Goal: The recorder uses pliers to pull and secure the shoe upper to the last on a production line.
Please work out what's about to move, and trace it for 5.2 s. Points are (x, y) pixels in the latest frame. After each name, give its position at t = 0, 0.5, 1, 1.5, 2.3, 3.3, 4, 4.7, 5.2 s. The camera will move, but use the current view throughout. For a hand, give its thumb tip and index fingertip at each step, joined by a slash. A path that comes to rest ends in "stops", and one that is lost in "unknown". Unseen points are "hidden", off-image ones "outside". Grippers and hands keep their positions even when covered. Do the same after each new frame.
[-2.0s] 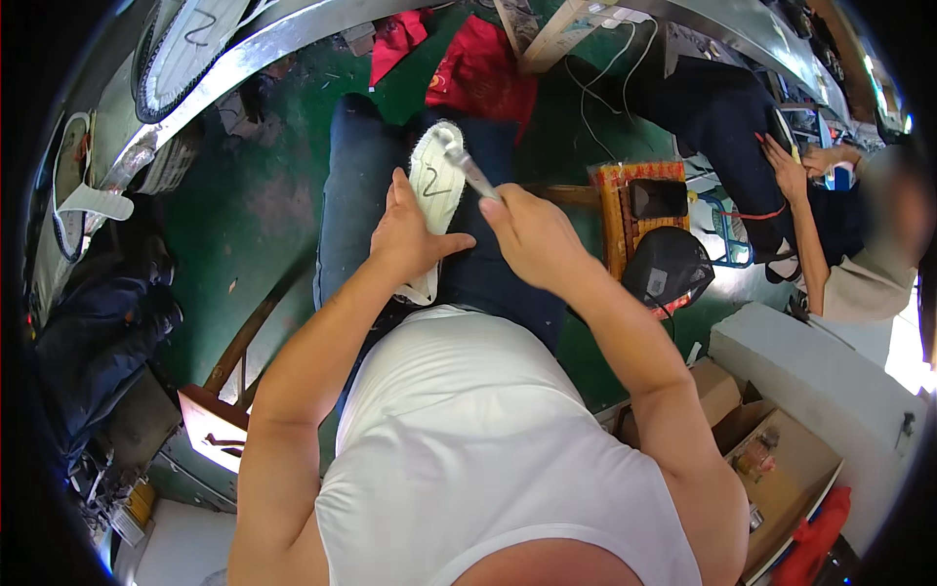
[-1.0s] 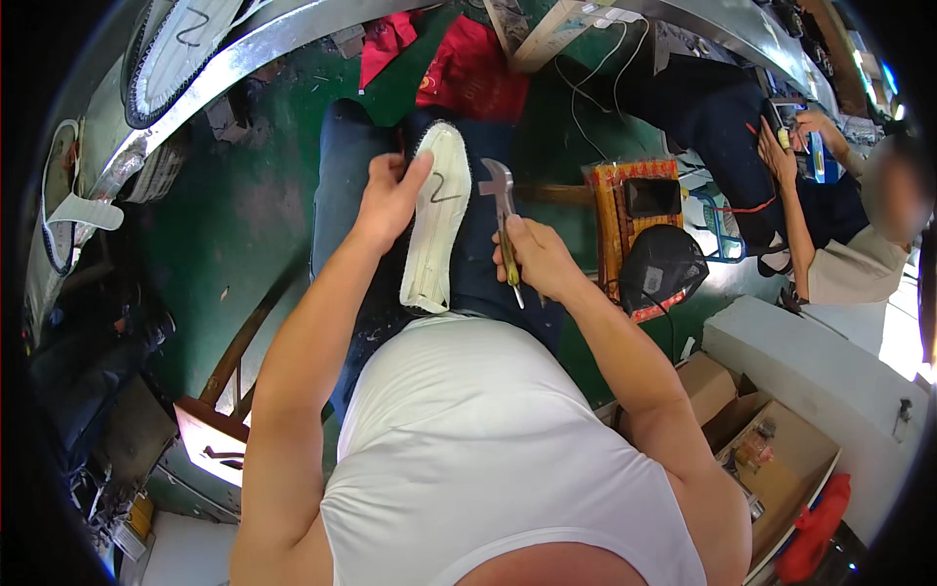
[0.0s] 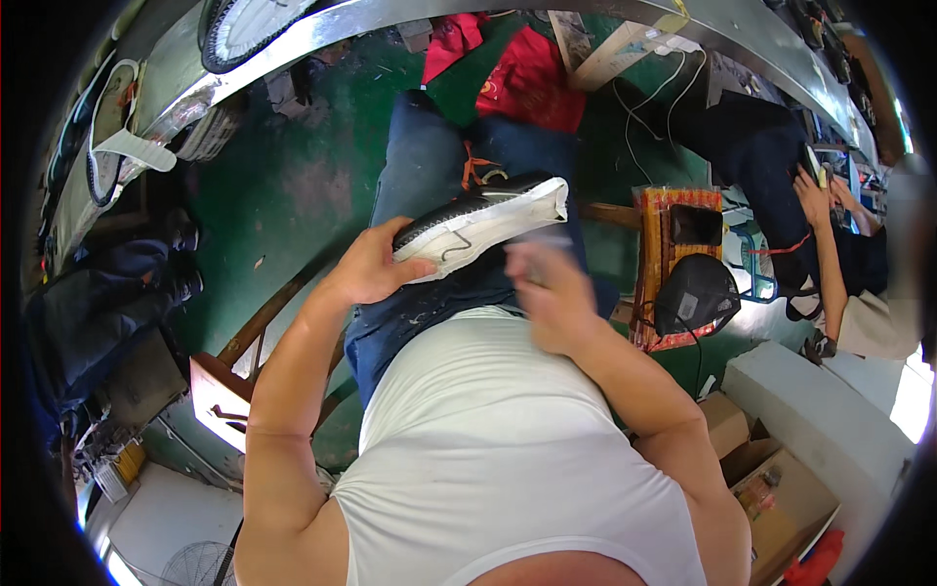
black shoe with orange laces: (480, 227) (474, 237) (508, 206) (480, 214) (479, 238) (484, 194) (488, 212) (531, 187) outside
metal lasting pliers: (536, 258) (507, 190) outside stops
black loafer on last marked 2: (256, 26) (256, 26) (256, 26) (256, 26) (256, 26) (256, 26) (256, 26) outside (418, 88)
left hand: (430, 267)/(416, 231) (435, 278)/(431, 248) (469, 262)/(439, 189) (465, 214)/(474, 195) (497, 210)/(502, 207) (496, 219)/(505, 206) (484, 201)/(478, 187) outside (391, 35)/(385, 12)
right hand: (513, 284)/(517, 253) (523, 236)/(540, 228) (615, 50)/(616, 70) (478, 289)/(502, 204) (458, 154)/(454, 147) (468, 191)/(485, 178) (498, 196)/(485, 202) (606, 226)/(548, 143) outside

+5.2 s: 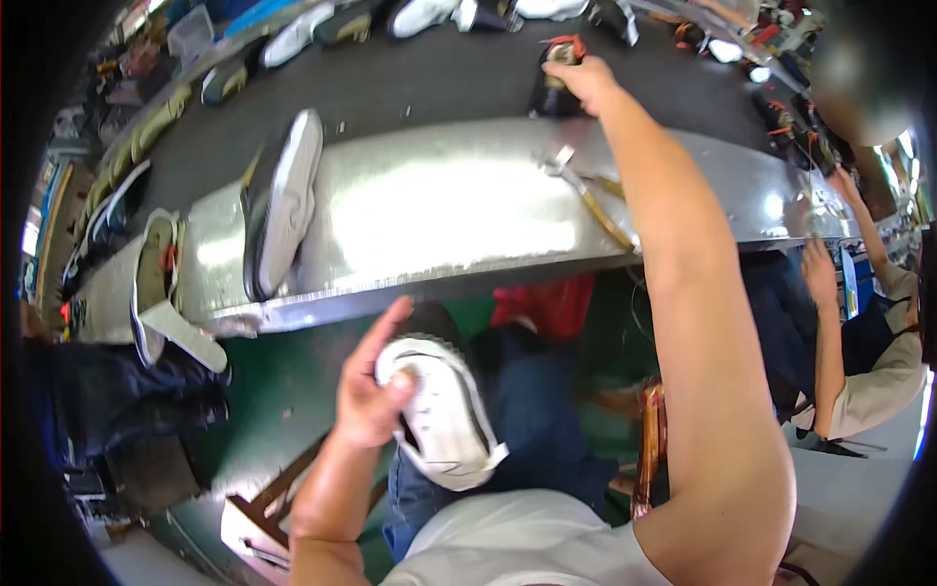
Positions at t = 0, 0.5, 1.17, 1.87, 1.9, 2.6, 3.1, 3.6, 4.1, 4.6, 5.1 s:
metal lasting pliers: (589, 195) (597, 217) (532, 459) (535, 396) (538, 399) (520, 465) (530, 454) (539, 396) (588, 420) (553, 462) (524, 460)
black loafer on last marked 2: (439, 403) (486, 447) (488, 448) (500, 426) (498, 425) (507, 425) (505, 412) (509, 415) (499, 415) (493, 428) (496, 426)
left hand: (414, 370)/(400, 297) (448, 436)/(481, 368) (472, 401)/(474, 364) (484, 392)/(478, 369) (483, 396)/(473, 375) (483, 471)/(474, 417) (469, 424)/(465, 405) (499, 437)/(501, 401) (463, 477)/(453, 412) (476, 444)/(463, 419) (466, 434)/(465, 410)
right hand: (551, 53)/(558, 58) (617, 246)/(626, 209) (532, 459)/(525, 461) (543, 421)/(550, 417) (542, 421)/(550, 416) (560, 452)/(547, 433) (556, 461)/(549, 429) (546, 420)/(557, 410) (588, 421)/(580, 427) (566, 478)/(561, 463) (535, 468)/(539, 457)

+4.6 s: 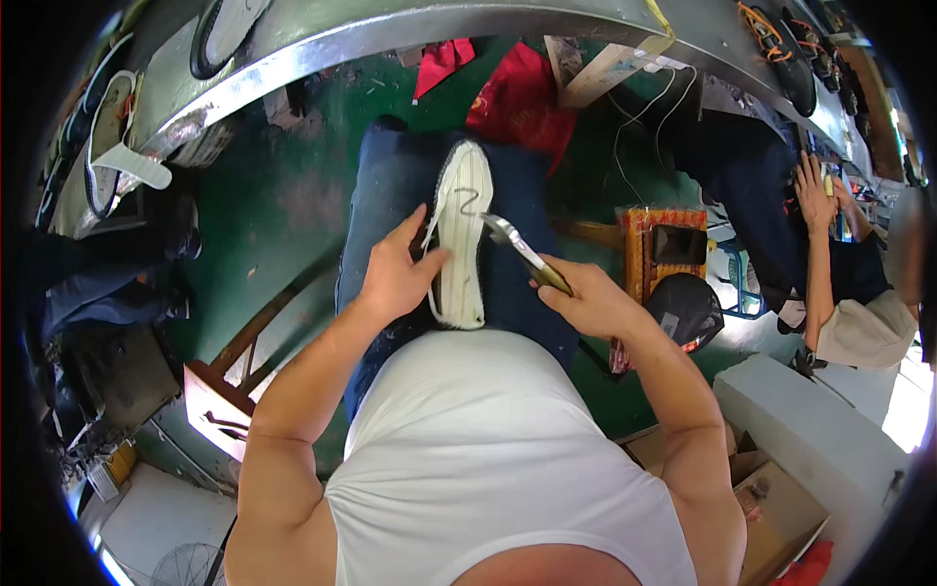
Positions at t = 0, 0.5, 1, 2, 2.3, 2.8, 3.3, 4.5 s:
metal lasting pliers: (527, 255) (492, 253) (493, 237) (542, 237) (534, 234) (537, 225) (533, 223) (488, 190)
black loafer on last marked 2: (461, 234) (465, 239) (465, 236) (442, 233) outside outside stops
black loafer on last marked 2: (227, 32) (227, 32) (227, 32) (227, 32) (227, 32) (249, 12) (416, 223) (447, 230)
left hand: (439, 243)/(427, 217) (429, 233)/(432, 215) (450, 232)/(430, 185) (415, 270)/(415, 221) outside outside (405, 175)/(389, 123) (438, 200)/(441, 169)
right hand: (542, 293)/(537, 277) (506, 278)/(512, 269) (501, 268)/(502, 266) (546, 249)/(532, 263) (540, 243)/(525, 260) (547, 233)/(528, 253) (526, 260)/(519, 250) (498, 225)/(506, 222)

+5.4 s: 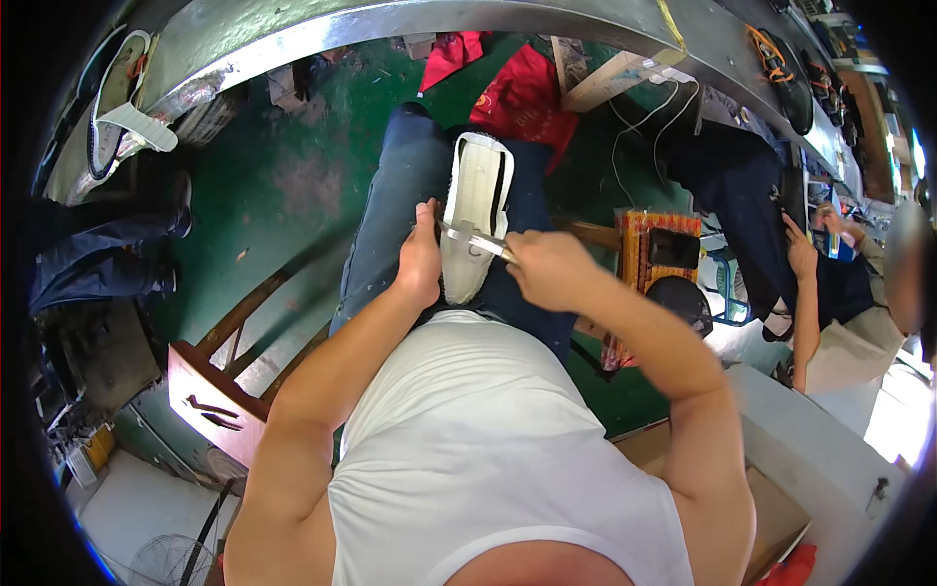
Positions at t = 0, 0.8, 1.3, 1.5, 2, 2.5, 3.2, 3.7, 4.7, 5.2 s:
metal lasting pliers: (486, 243) (507, 187) (573, 212) (569, 217) (516, 236) (508, 245) (535, 181) (529, 221) (522, 240) (547, 259)
black loafer on last marked 2: (474, 217) (484, 214) (478, 185) (469, 184) (483, 226) (477, 229) (479, 226) (474, 226) (487, 229) (484, 225)
left hand: (426, 210)/(436, 207) (468, 235)/(478, 190) (419, 235)/(436, 134) (503, 135)/(481, 73) (451, 239)/(440, 251) (470, 230)/(454, 187) (474, 233)/(483, 191) (476, 229)/(441, 181) (472, 279)/(454, 204) (472, 281)/(443, 202)
right hand: (517, 271)/(518, 253) (518, 199)/(523, 192) (578, 226)/(557, 229) (569, 234)/(554, 236) (534, 265)/(531, 245) (516, 274)/(517, 262) (541, 203)/(546, 231) (536, 246)/(550, 263) (524, 284)/(532, 293) (540, 290)/(545, 291)

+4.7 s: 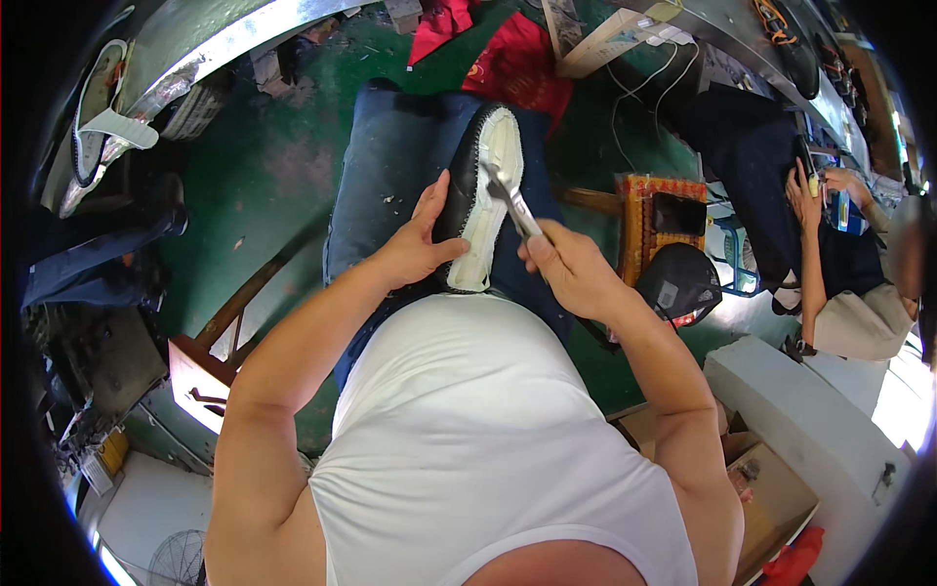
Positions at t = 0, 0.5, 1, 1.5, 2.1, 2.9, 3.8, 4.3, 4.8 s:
metal lasting pliers: (517, 207) (546, 226) (570, 160) (521, 63) (531, 204) (576, 302) (637, 62) outside outside
black loafer on last marked 2: (482, 198) (477, 194) (424, 61) (411, 28) (454, 148) (437, 171) outside outside outside
left hand: (467, 249)/(445, 173) (467, 252)/(433, 171) (341, 73)/(442, 79) (371, 68)/(400, 57) (447, 176)/(421, 148) (420, 176)/(411, 173) outside outside unknown
right hand: (520, 253)/(530, 262) (539, 259)/(545, 260) (537, 204)/(549, 187) (497, 95)/(508, 85) (547, 240)/(541, 222) (590, 339)/(595, 325) (621, 107)/(608, 113) outside outside

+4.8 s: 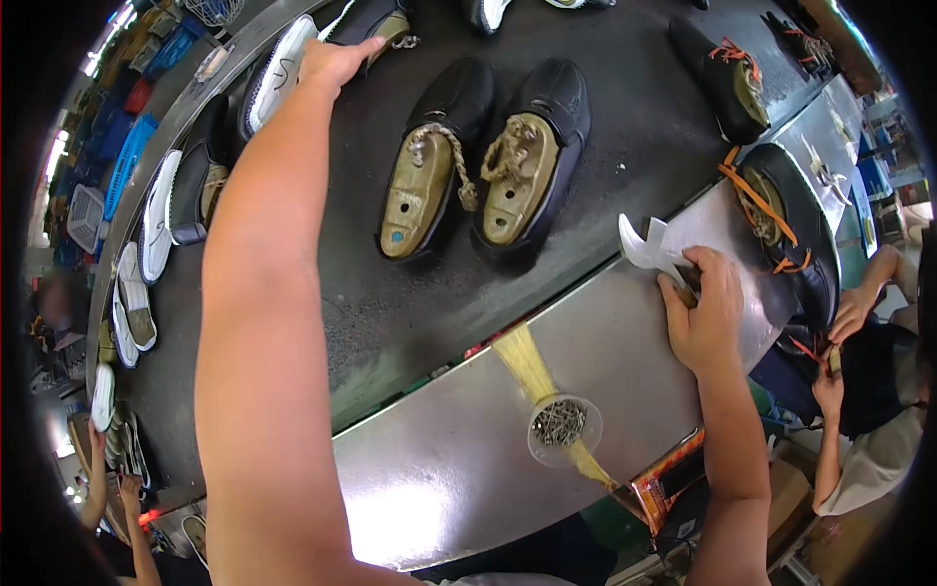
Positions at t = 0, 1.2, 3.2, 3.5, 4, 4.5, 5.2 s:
metal lasting pliers: (666, 261) (667, 235) outside (511, 570) (526, 576) (538, 541) (553, 518)
black loafer on last marked S: (366, 26) (391, 476) stops
black loafer on last marked S: (278, 76) (288, 68) outside (495, 580) (493, 581) (510, 559) (524, 531)
left hand: (369, 33)/(317, 45) (279, 85)/(277, 106) (468, 584)/(449, 559) (469, 569)/(455, 546) (463, 565)/(456, 548) (490, 567)/(480, 545) (233, 566)/(209, 569)
right hand: (668, 282)/(687, 253) (667, 264)/(689, 236) outside (523, 584)/(525, 576) outside/(544, 583) (530, 565)/(539, 541) (543, 534)/(539, 521)

